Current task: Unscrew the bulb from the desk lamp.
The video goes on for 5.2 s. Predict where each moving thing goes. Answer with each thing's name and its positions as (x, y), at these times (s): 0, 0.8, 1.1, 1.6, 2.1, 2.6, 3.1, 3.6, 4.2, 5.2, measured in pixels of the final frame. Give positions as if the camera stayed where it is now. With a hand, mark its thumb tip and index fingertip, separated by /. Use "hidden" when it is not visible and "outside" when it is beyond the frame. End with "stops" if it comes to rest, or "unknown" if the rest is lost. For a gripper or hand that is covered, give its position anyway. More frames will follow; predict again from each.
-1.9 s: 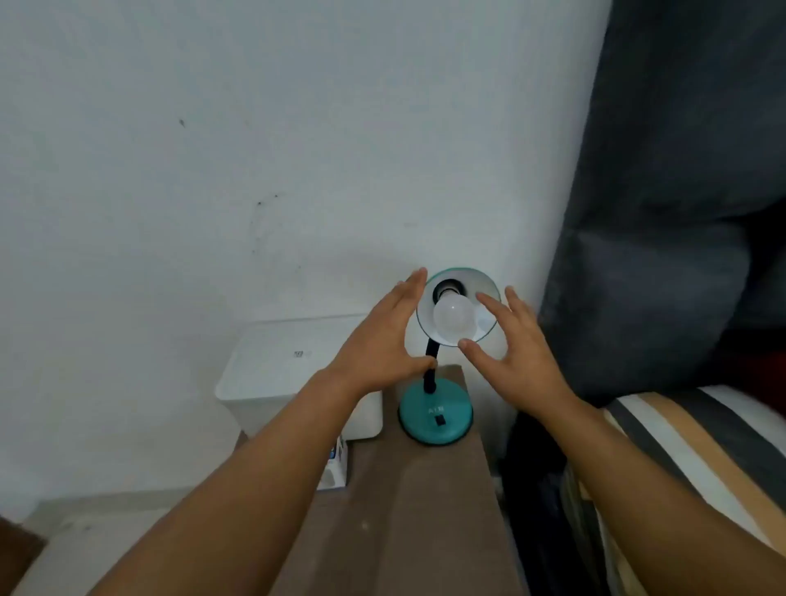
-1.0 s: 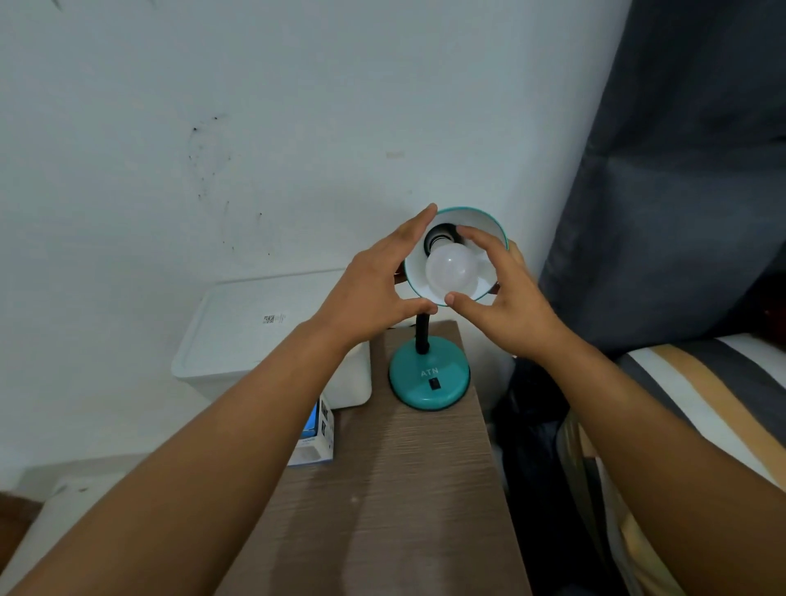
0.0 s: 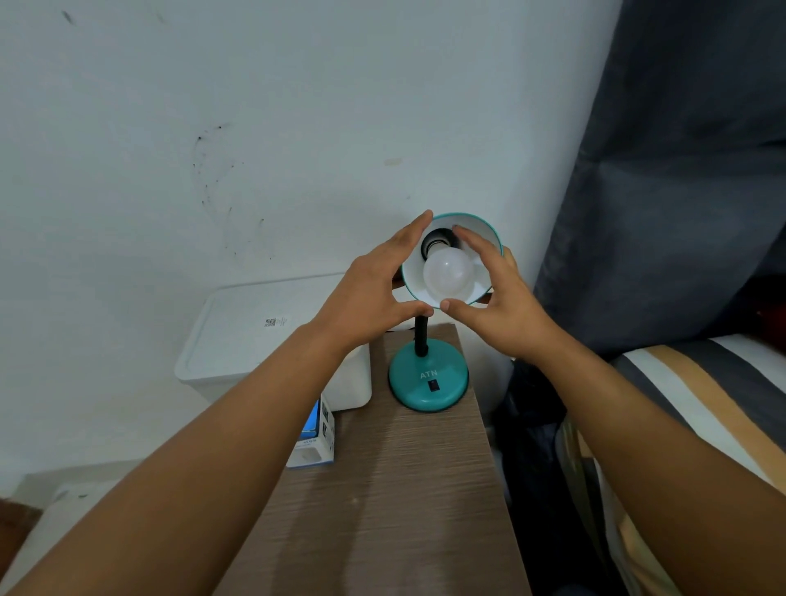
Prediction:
right hand: (441, 298)/(454, 229) (446, 295)/(450, 238) (434, 295)/(459, 242) (436, 289)/(459, 243) (439, 292)/(456, 241) (442, 291)/(454, 236) (438, 294)/(455, 232) (433, 296)/(455, 235) (437, 292)/(452, 239) (433, 296)/(462, 246)

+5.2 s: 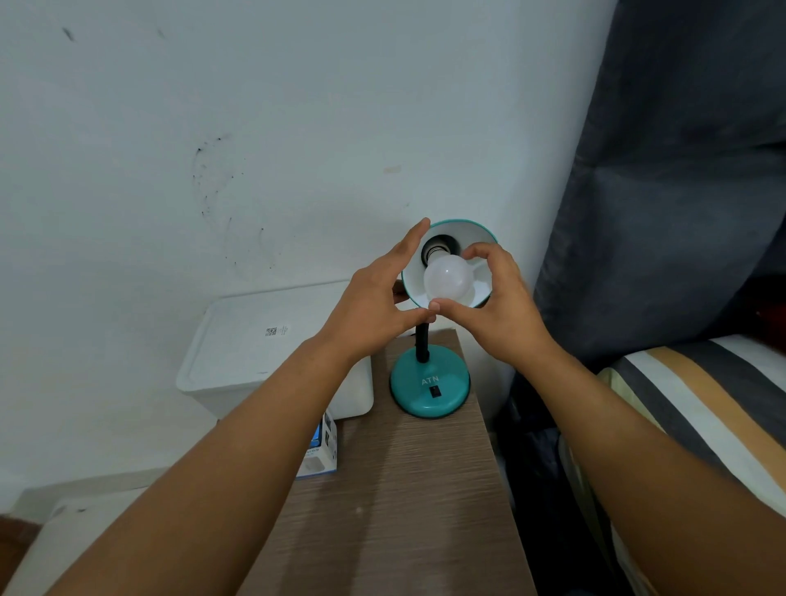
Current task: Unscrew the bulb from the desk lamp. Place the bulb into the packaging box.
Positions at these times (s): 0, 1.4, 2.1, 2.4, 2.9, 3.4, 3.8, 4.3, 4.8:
small white light bulb: (448, 276) (438, 280) (453, 282) (475, 300) (464, 423) (424, 477) (411, 459) (411, 457) (398, 463)
left hand: (440, 312)/(426, 220) (441, 310)/(426, 219) (438, 315)/(423, 215) (436, 332)/(405, 227) (421, 440)/(380, 332) (417, 508)/(379, 419) (416, 512)/(384, 438) (422, 509)/(387, 440) (414, 513)/(383, 440)
right hand: (434, 302)/(462, 252) (429, 304)/(457, 257) (449, 311)/(457, 252) (468, 327)/(477, 263) (461, 424)/(466, 355) (430, 481)/(435, 423) (422, 478)/(425, 422) (426, 481)/(429, 426) (423, 487)/(440, 416)

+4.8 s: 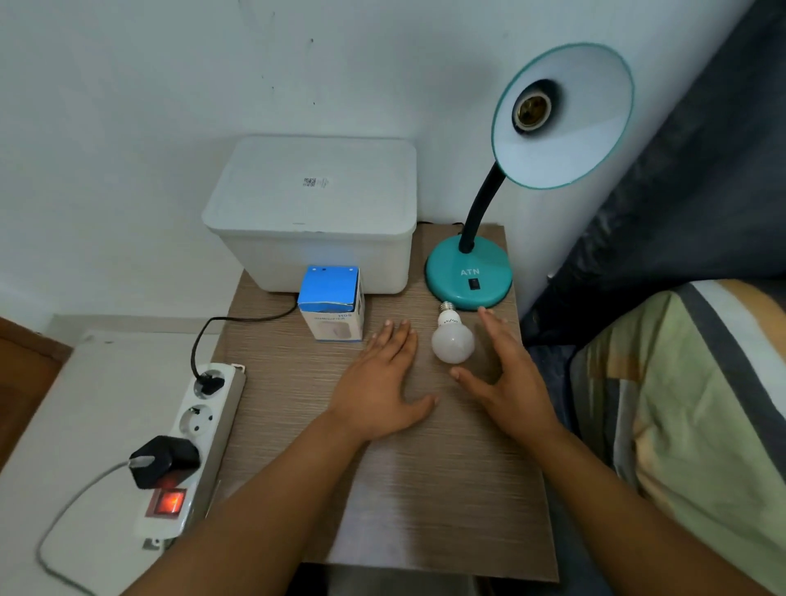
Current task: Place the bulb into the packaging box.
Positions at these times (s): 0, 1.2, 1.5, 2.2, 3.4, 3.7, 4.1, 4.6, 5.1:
white LED light bulb: hidden hidden (329, 296) (334, 296) (347, 279) (376, 279) (406, 292) (406, 307) (412, 311)
left hand: (438, 391)/(415, 321) (335, 331)/(300, 289) (337, 329)/(286, 265) (349, 318)/(305, 242) (346, 320)/(302, 240) (348, 319)/(308, 240) (345, 321)/(314, 248) (342, 323)/(322, 263) (338, 327)/(321, 273)
right hand: (452, 369)/(482, 307) (344, 301)/(348, 276) (343, 271)/(361, 250) (340, 295)/(361, 272) (340, 277)/(358, 257) (383, 283)/(394, 266) (413, 292)/(429, 256) (414, 312)/(420, 277) (417, 317)/(427, 280)

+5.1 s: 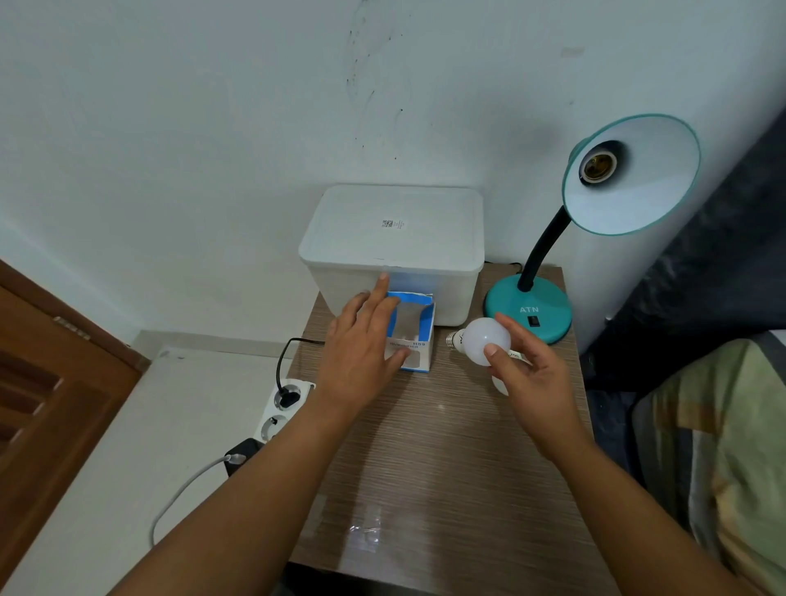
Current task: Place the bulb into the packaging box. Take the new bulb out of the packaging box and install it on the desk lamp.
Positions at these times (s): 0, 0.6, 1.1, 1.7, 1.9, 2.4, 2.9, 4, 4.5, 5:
white LED light bulb: (483, 340) (487, 350) (490, 357) (606, 309) (668, 258) (651, 192) (629, 187) stops
blue and white bulb packaging box: (410, 331) (412, 334) (412, 333) (412, 296) stops
left hand: (406, 352)/(394, 302) (400, 378)/(392, 334) (404, 382)/(406, 335) (496, 333)/(482, 268) (551, 298)/(539, 200) (598, 240)/(595, 119) (602, 231)/(592, 123) (596, 231)/(589, 125) (601, 228)/(591, 123) (601, 227)/(590, 122)
right hand: (487, 346)/(497, 312) (493, 358)/(501, 323) (496, 367)/(504, 332) (575, 336)/(631, 287) (627, 290)/(705, 231) (620, 222)/(670, 170) (603, 215)/(645, 163) (602, 221)/(632, 151) (603, 212)/(637, 151) (599, 205)/(646, 142)

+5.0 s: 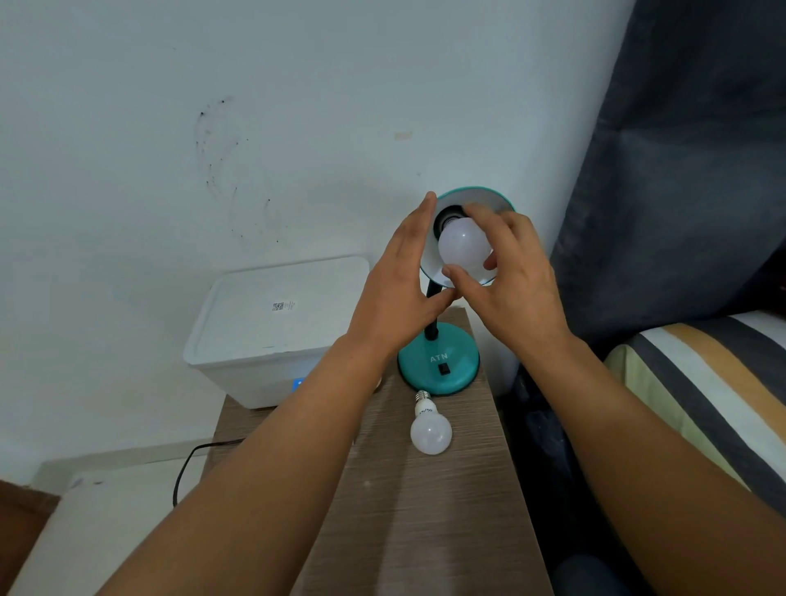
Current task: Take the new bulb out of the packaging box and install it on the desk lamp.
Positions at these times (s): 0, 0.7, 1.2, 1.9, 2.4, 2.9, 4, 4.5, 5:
right hand: (448, 266)/(470, 209) (457, 279)/(467, 221) (452, 274)/(460, 216) (457, 272)/(467, 213) (442, 273)/(463, 214) (455, 279)/(479, 217) (459, 250)/(491, 222) (454, 264)/(483, 223) (450, 267)/(487, 236)

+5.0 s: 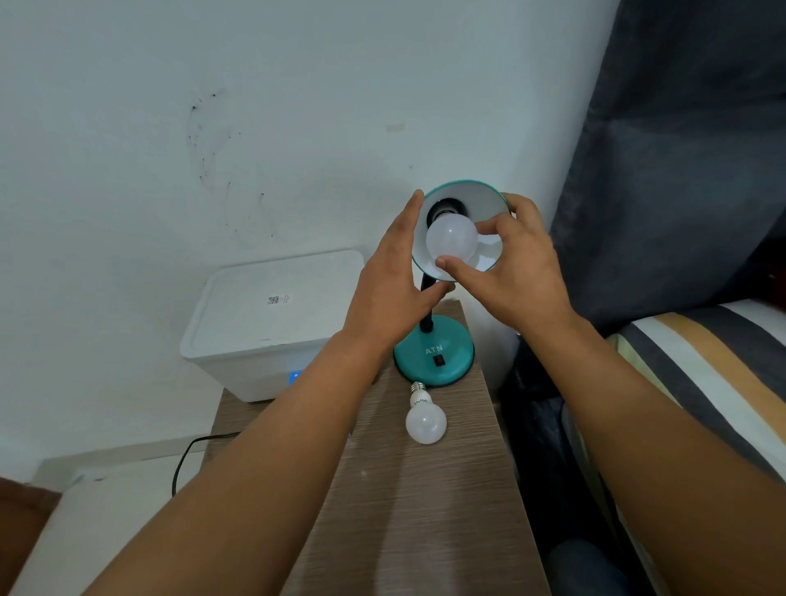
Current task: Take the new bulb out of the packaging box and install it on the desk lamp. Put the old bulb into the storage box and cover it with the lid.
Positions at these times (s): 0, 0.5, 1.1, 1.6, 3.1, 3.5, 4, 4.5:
white storage box lid: (276, 301) (276, 301) (276, 301) (276, 301) (269, 289) (274, 359) (342, 541) (357, 575)
left hand: (455, 279)/(412, 195) (457, 279)/(410, 194) (424, 314)/(384, 216) (256, 391)/(200, 315) (216, 348)/(184, 296) (216, 451)/(168, 372) outside/(234, 582) outside
right hand: (442, 258)/(478, 227) (440, 254)/(475, 234) (467, 266)/(492, 219) (365, 360)/(385, 303) (308, 340)/(350, 272) (334, 442)/(363, 334) outside/(449, 507) outside/(457, 536)

